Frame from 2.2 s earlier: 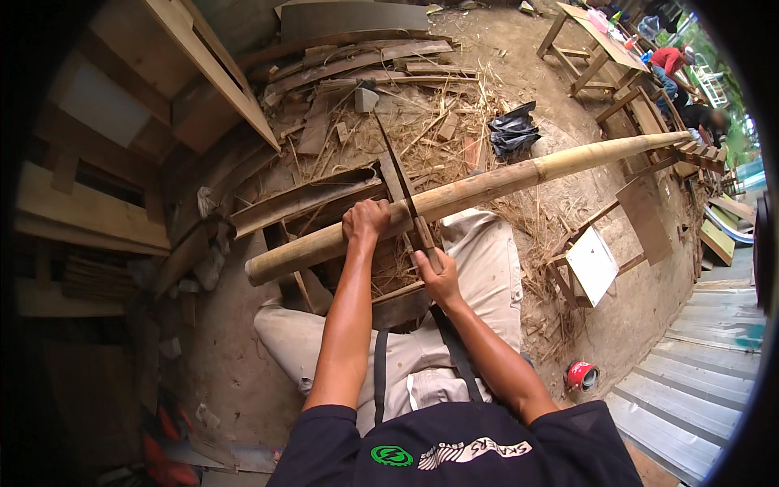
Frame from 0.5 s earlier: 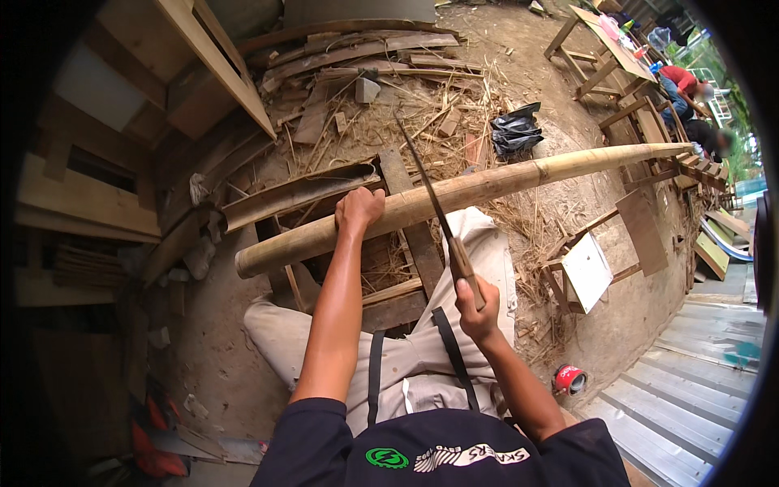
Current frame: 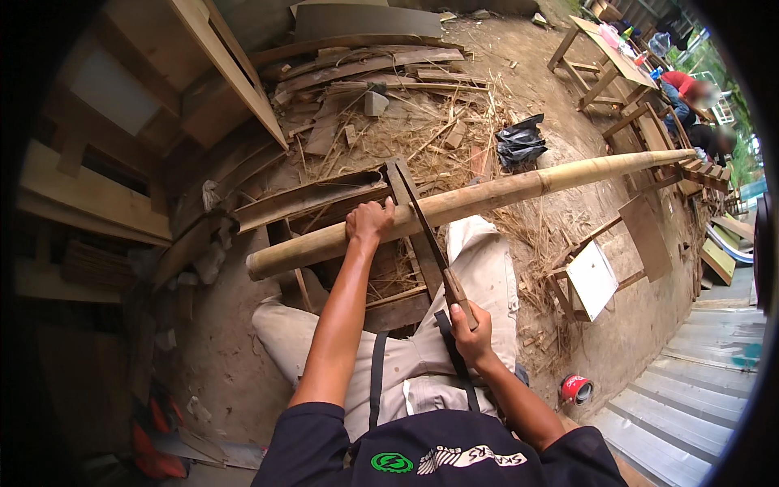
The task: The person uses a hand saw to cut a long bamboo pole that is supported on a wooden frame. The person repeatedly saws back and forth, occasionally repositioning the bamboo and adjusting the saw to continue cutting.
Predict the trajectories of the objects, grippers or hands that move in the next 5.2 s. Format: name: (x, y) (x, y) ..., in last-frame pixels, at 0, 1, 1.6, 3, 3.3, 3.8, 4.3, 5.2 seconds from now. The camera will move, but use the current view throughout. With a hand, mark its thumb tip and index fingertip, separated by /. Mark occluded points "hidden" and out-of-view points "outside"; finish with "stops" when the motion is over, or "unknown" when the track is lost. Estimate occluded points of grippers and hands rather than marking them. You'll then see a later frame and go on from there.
long bamboo pole: (472, 197) (472, 205) (470, 206) (474, 205) (471, 180) (470, 179) (472, 204) (491, 199)
hand saw with wooden handle: (436, 252) (427, 214) (451, 236) (463, 239) (449, 254) (437, 246) (434, 251) (418, 219)
left hand: (387, 199)/(376, 212) (384, 209)/(378, 222) (384, 208)/(378, 223) (392, 204)/(376, 218) (394, 214)/(367, 192) (395, 215)/(365, 196) (374, 237)/(372, 232) (370, 234)/(369, 233)
right hand: (454, 312)/(454, 326) (445, 261)/(437, 268) (461, 298)/(463, 312) (456, 286)/(458, 282) (447, 298)/(447, 296) (446, 300)/(440, 301) (452, 309)/(453, 324) (437, 280)/(437, 294)

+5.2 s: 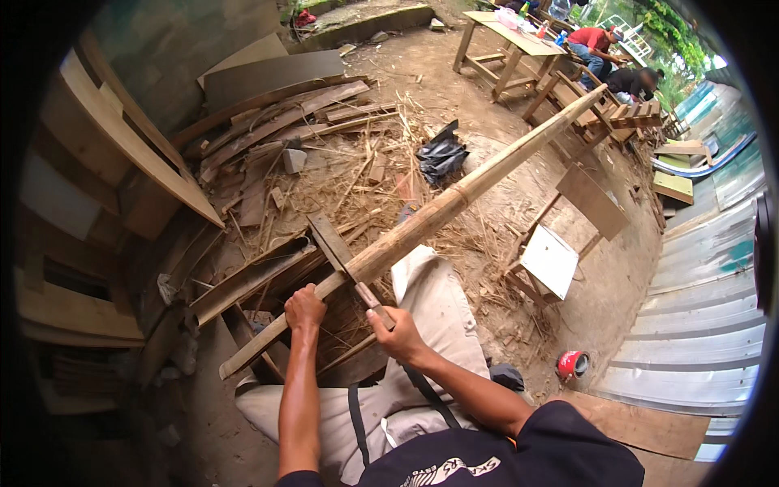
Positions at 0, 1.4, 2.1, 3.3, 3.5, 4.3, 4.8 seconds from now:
long bamboo pole: (420, 226) (412, 236) (415, 242) (407, 243) (405, 241) (416, 245) (414, 240)
hand saw with wooden handle: (349, 275) (355, 280) (370, 282) (393, 315) (389, 274) (437, 227) (418, 205)
left hand: (315, 296)/(314, 295) (318, 298)/(318, 295) (339, 278)/(324, 296) (317, 272)/(318, 301) (310, 262)/(314, 286) (354, 304)/(331, 295) (325, 305)/(322, 292)
right hand: (383, 326)/(389, 338) (373, 309)/(381, 322) (408, 330)/(412, 341) (438, 368)/(444, 376) (404, 335)/(413, 340) (367, 299)/(394, 267) (365, 291)/(384, 260)

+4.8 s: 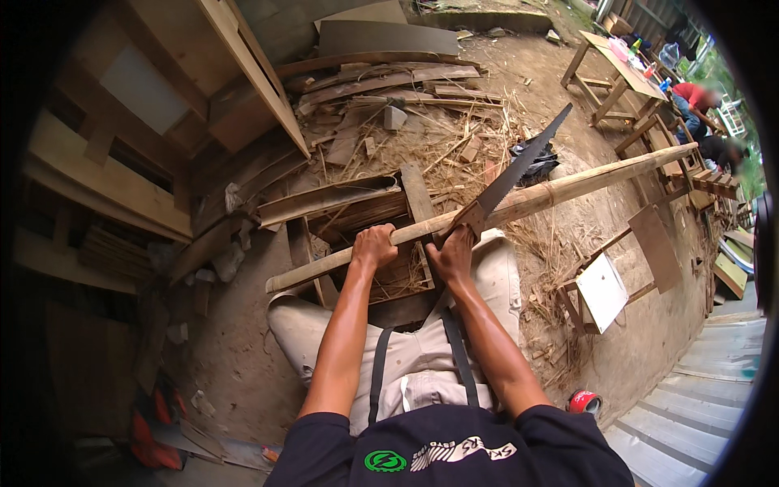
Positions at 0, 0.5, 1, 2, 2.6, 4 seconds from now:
hand saw with wooden handle: (505, 183) (526, 216) (499, 229) (433, 198) (439, 242) (440, 247)
left hand: (390, 245)/(392, 233) (390, 226)/(391, 208) (416, 257)/(399, 233) (399, 238)/(381, 253) (410, 220)/(403, 234) (404, 221)/(398, 229)
right hand: (431, 246)/(459, 222) (455, 246)/(496, 224) (460, 251)/(482, 228) (451, 248)/(448, 262) (459, 307)/(455, 314) (466, 313)/(460, 323)

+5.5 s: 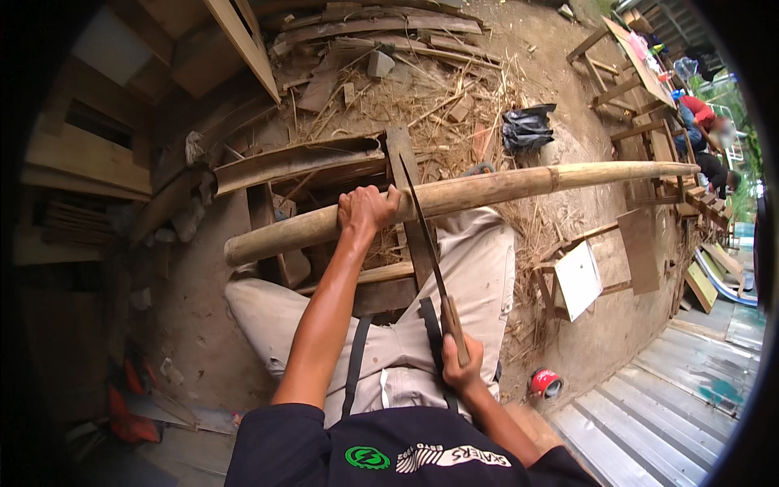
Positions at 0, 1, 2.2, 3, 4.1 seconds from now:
hand saw with wooden handle: (435, 265) (424, 226) (430, 239) (421, 213) (427, 193)
right hand: (443, 323)/(441, 333) (440, 290)/(438, 305) (465, 316)/(449, 328) (456, 280)/(440, 296) (433, 240)/(446, 211)

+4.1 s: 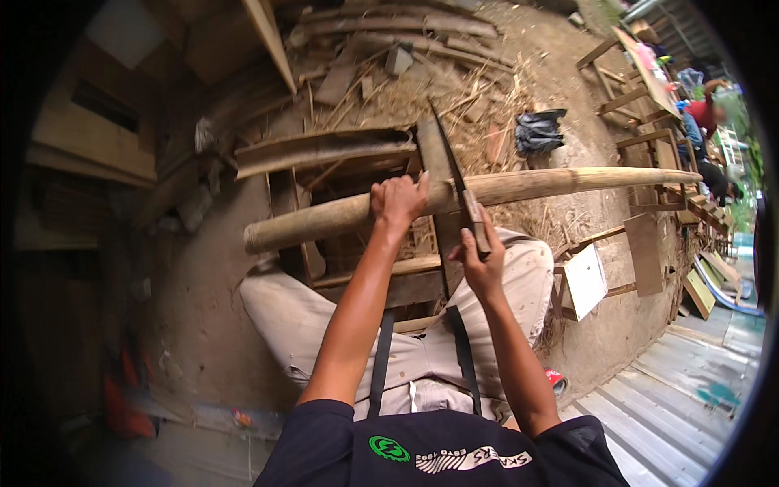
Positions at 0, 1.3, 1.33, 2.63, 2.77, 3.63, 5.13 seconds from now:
hand saw with wooden handle: (460, 185) (453, 196) (454, 199) (458, 219) (476, 274) (465, 237) (468, 251)
left hand: (426, 176)/(406, 190) (416, 180)/(397, 193) (415, 180)/(397, 193) (418, 183)/(403, 194) (415, 175)/(397, 187) (413, 189)/(403, 194) (409, 181)/(397, 191)
right hand: (465, 232)/(477, 204) (457, 248)/(454, 263) (457, 251)/(454, 265) (467, 276)/(463, 286) (487, 335)/(481, 342) (479, 287)/(474, 304) (478, 317)/(473, 329)

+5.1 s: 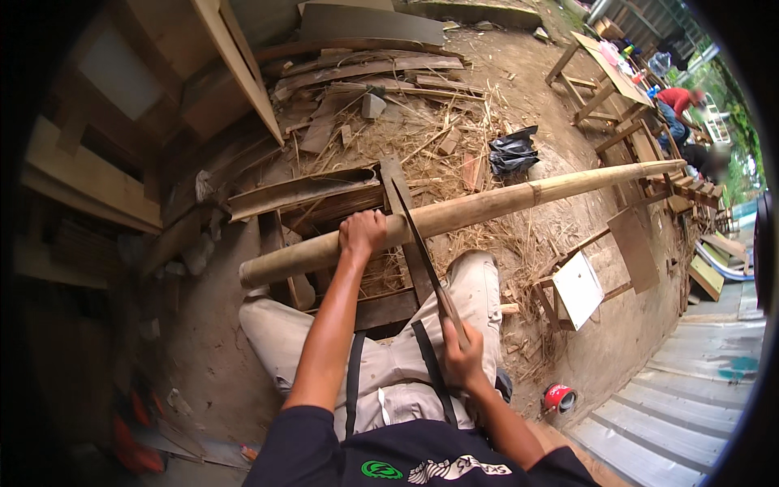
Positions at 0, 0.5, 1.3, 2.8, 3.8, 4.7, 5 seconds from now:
hand saw with wooden handle: (431, 268) (418, 234) (440, 295) (476, 243) (437, 265) (455, 254) (463, 259)
left hand: (379, 213)/(371, 224) (382, 217)/(375, 225) (372, 202)/(366, 213) (394, 253)/(380, 216) (380, 258)/(361, 223) (404, 248)/(383, 208) (379, 234)/(348, 227)
right hand: (448, 327)/(446, 340) (431, 278)/(430, 293) (459, 359)/(455, 367) (469, 291)/(478, 286) (454, 322)/(457, 320) (460, 313)/(459, 317) (461, 313)/(462, 316)

